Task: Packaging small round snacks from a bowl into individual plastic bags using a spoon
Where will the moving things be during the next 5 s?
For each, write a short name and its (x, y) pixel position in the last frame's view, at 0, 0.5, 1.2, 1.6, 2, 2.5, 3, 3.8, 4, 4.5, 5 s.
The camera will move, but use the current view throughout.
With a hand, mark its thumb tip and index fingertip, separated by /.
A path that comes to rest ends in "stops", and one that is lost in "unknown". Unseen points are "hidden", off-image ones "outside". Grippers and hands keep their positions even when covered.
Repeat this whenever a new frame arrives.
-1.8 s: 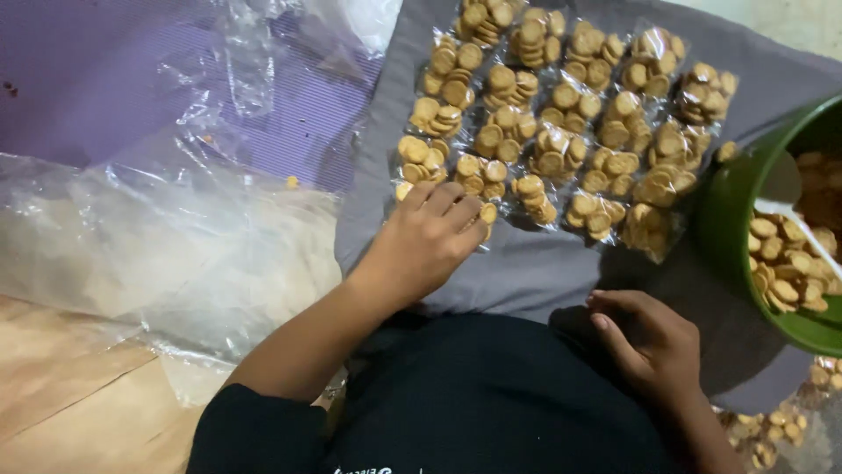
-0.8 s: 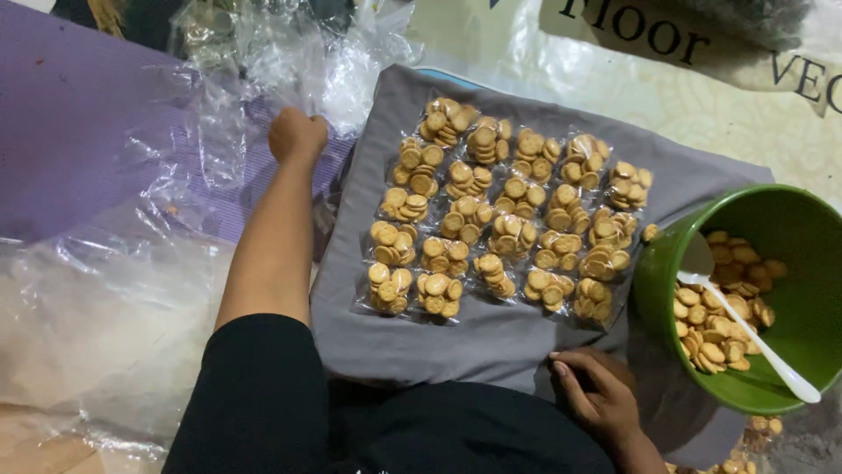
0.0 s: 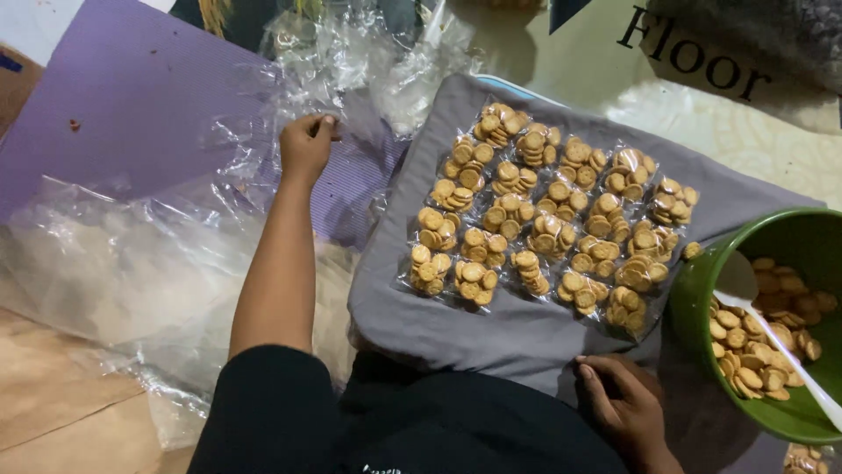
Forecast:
small clear plastic snack bag: (353, 121) (522, 286) (640, 398) (619, 377) (641, 359) (655, 370) (655, 358) (652, 350) (661, 360) (655, 354) (646, 352)
left hand: (328, 119)/(337, 121) (521, 303)/(508, 298) (635, 386)/(642, 381) (629, 348)/(639, 344) (635, 337)/(632, 340) (629, 364)/(624, 363) (637, 343)/(634, 343) (631, 353)/(633, 350) (629, 356)/(633, 352) (626, 325)/(659, 333) (623, 318)/(658, 332)
right hand: (584, 370)/(578, 363) (595, 393)/(605, 362) (657, 398)/(650, 403) (635, 382)/(640, 364) (670, 378)/(698, 330) (703, 374)/(697, 359) (652, 381)/(642, 396) (647, 367)/(678, 337) (641, 373)/(646, 362) (659, 379)/(649, 356) (664, 395)/(637, 356)

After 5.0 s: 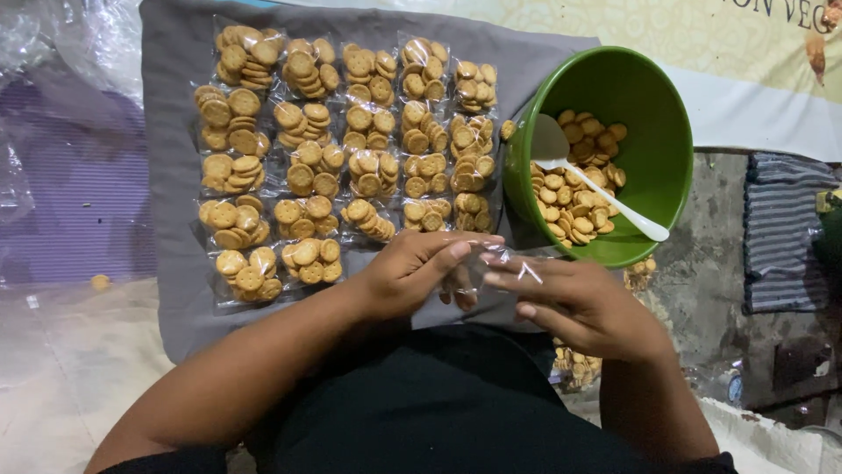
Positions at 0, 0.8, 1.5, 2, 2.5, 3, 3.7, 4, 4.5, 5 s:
white plastic spoon: (581, 178) (581, 178) (582, 177) (578, 190) (606, 205) (584, 206) (574, 203) (626, 157) (571, 189) (621, 179)
small clear plastic snack bag: (492, 269) (487, 258) (489, 253) (484, 242) (482, 241) (479, 246) (476, 241) (480, 241) (483, 244) (479, 235)
left hand: (462, 245)/(497, 242) (472, 274)/(471, 243) (476, 273)/(470, 235) (478, 270)/(462, 229) (480, 270)/(462, 225) (479, 272)/(460, 234) (479, 274)/(463, 240) (479, 278)/(465, 240) (482, 276)/(468, 243) (478, 267)/(462, 232)
right hand: (518, 304)/(485, 278) (587, 260)/(585, 230) (640, 209)/(628, 194) (643, 220)/(626, 210) (693, 246)/(679, 225) (681, 223)/(668, 212) (697, 221)/(678, 214) (698, 188)/(690, 181) (631, 215)/(623, 205) (702, 226)/(693, 204)

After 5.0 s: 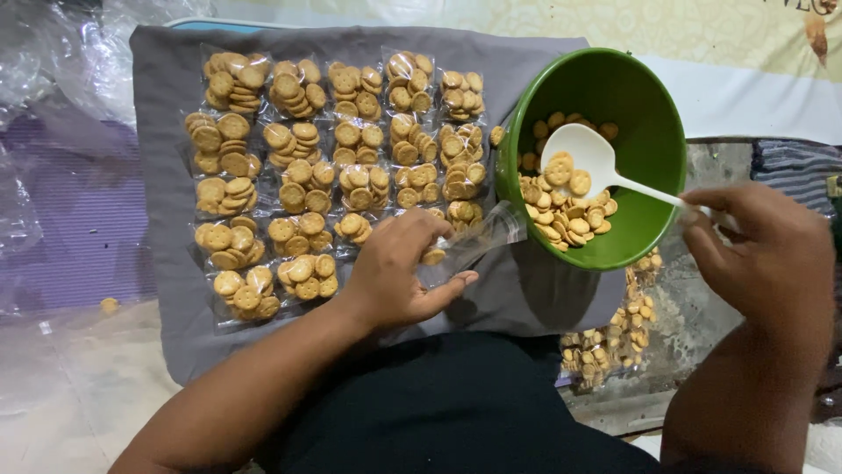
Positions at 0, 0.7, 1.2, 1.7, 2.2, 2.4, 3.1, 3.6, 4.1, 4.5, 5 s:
white plastic spoon: (612, 178) (547, 212) (598, 155) (573, 186) (585, 182) (549, 196) (617, 147) (567, 170) (581, 183) (587, 203) (587, 196)
small clear plastic snack bag: (470, 242) (468, 249) (470, 251) (471, 250) (472, 247) (468, 250) (471, 247) (477, 283) (477, 259) (474, 254) (475, 251)
left hand: (470, 275)/(453, 240) (472, 280)/(456, 249) (473, 285)/(453, 252) (474, 284)/(455, 247) (475, 280)/(453, 247) (473, 281)/(457, 247) (472, 283)/(458, 248) (471, 307)/(457, 270) (468, 289)/(454, 246) stops
right hand: (697, 221)/(687, 198) (642, 226)/(643, 223) (660, 182)/(659, 176) (637, 213)/(631, 202) (674, 218)/(666, 206) (640, 234)/(632, 215) (693, 189)/(694, 182) (623, 198)/(619, 189) (654, 215)/(644, 204) (679, 236)/(674, 227) (615, 237)/(637, 223)

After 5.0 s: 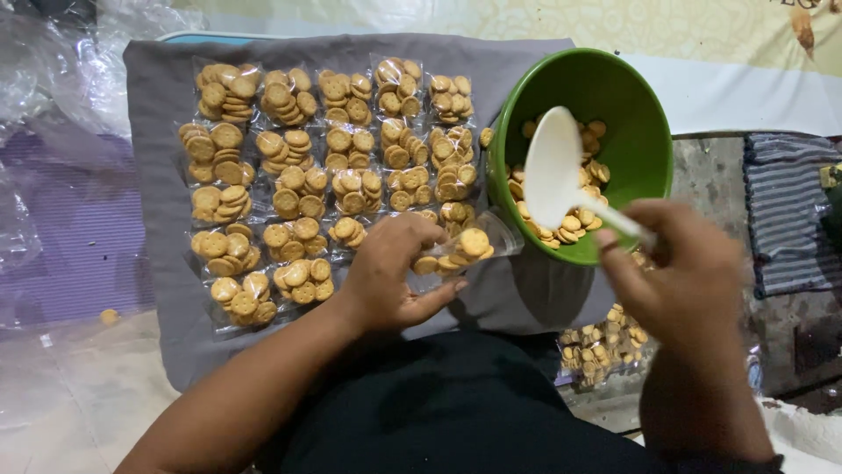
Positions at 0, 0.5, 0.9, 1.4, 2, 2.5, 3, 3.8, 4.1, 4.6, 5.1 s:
white plastic spoon: (574, 191) (534, 317) (551, 324) (594, 126) (557, 180) (583, 168) (529, 188) (549, 169) (550, 184) (569, 173) (601, 147)
small clear plastic snack bag: (464, 249) (451, 259) (470, 276) (463, 257) (461, 243) (459, 242) (453, 242) (456, 250) (454, 249) (452, 238) (447, 246)
left hand: (459, 282)/(446, 245) (469, 295)/(446, 240) (465, 299)/(472, 258) (457, 265)/(472, 264) (461, 273)/(469, 247) (459, 268)/(465, 244) (460, 271)/(466, 221) (461, 274)/(469, 243) (463, 271)/(471, 241) (458, 266)/(462, 230) (464, 281)/(470, 245)
right hand: (603, 231)/(623, 216) (520, 255)/(517, 257) (524, 253)/(525, 253) (648, 163)/(655, 162) (616, 195)/(618, 197) (662, 194)/(663, 192) (621, 207)/(622, 210) (601, 187)/(603, 189) (608, 205)/(605, 206) (646, 200)/(652, 201) (667, 192)/(672, 188)

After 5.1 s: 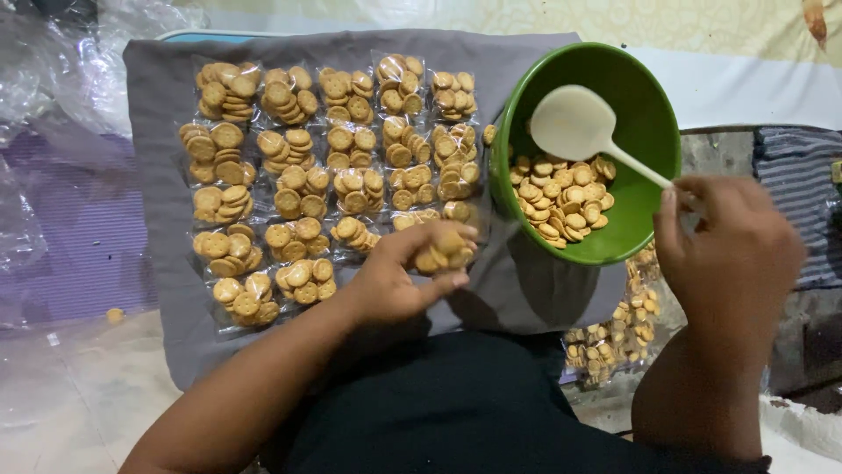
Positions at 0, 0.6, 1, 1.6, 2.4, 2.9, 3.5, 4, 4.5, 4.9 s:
white plastic spoon: (605, 145) (567, 174) stops
small clear plastic snack bag: (449, 246) (448, 243) (453, 255) (453, 264) (453, 257) (453, 274) (461, 294) (489, 350) (492, 367) (498, 372)
left hand: (466, 281)/(471, 245) (441, 245)/(464, 220) (453, 244)/(472, 210) (443, 233)/(465, 228) (434, 233)/(454, 219) (451, 251)/(468, 229) (461, 255)/(469, 250) (471, 312)/(475, 308) (470, 335)/(476, 342) (483, 396)/(466, 355)
right hand: (673, 191)/(678, 187) (537, 268)/(554, 264) (476, 262)/(473, 269) (450, 302)/(461, 287) (463, 291)/(461, 260) (477, 254)/(463, 269) (489, 255)/(472, 262) (501, 306)/(494, 308) (508, 350)/(497, 349) (506, 396)/(498, 356)

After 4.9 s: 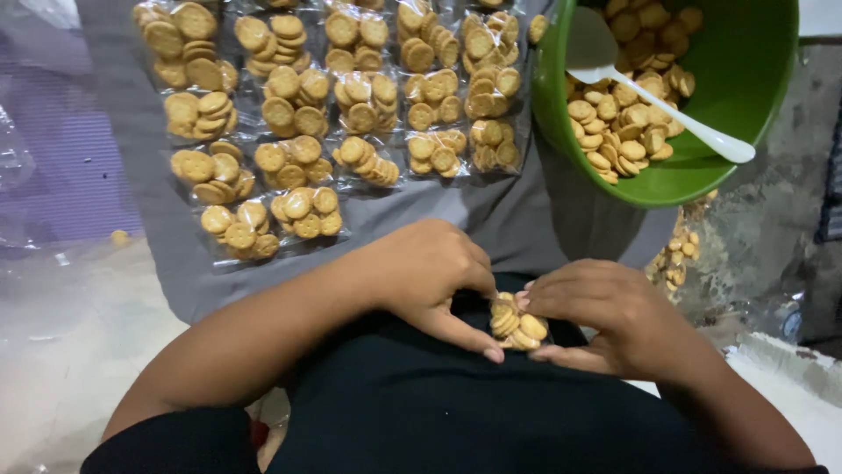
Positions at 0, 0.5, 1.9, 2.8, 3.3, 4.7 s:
small clear plastic snack bag: (518, 323) (499, 252) (376, 203) (376, 212) stops
small clear empty plastic bag: hidden hidden hidden (6, 17) outside outside
left hand: (502, 355)/(484, 306) (481, 267)/(470, 244) (376, 255)/(361, 227) (42, 61)/(47, 61) outside outside
right hand: (527, 354)/(521, 311) (508, 268)/(501, 239) (379, 241)/(370, 220) (471, 233)/(470, 202) (469, 235)/(469, 206) (480, 242)/(476, 210)

